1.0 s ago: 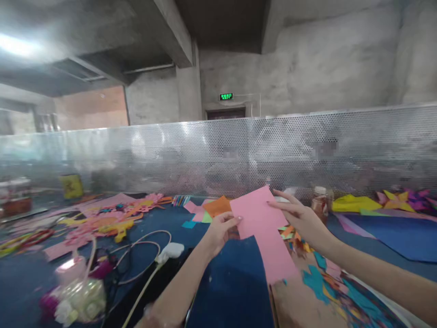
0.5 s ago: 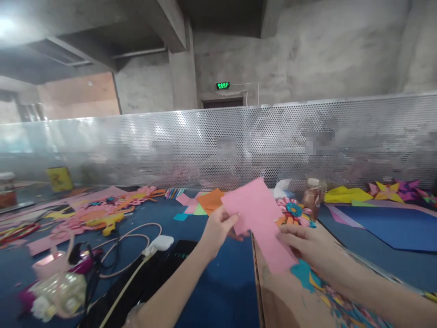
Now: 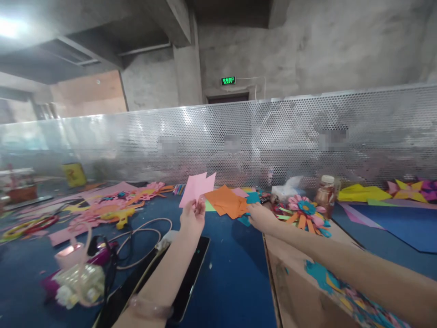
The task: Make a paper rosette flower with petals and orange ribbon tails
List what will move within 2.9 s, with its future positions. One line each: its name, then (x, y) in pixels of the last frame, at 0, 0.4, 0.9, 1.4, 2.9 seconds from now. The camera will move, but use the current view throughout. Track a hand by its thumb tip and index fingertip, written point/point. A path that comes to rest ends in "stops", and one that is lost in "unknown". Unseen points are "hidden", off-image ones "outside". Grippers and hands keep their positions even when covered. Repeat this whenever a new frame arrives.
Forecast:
pink paper sheet with cut-out corner: (197, 189) (196, 193) (211, 197) (236, 203) (254, 213)
orange paper scrap: hidden hidden (246, 179) (287, 193) (283, 260)
left hand: (191, 195)/(193, 194) (186, 197)/(188, 197) (199, 197)/(202, 198) (239, 203)/(221, 189) (295, 262)/(292, 250)
right hand: (246, 216)/(246, 212) (243, 209)/(244, 204) (252, 181)/(252, 181) (295, 200)/(294, 201) (308, 276)/(300, 267)

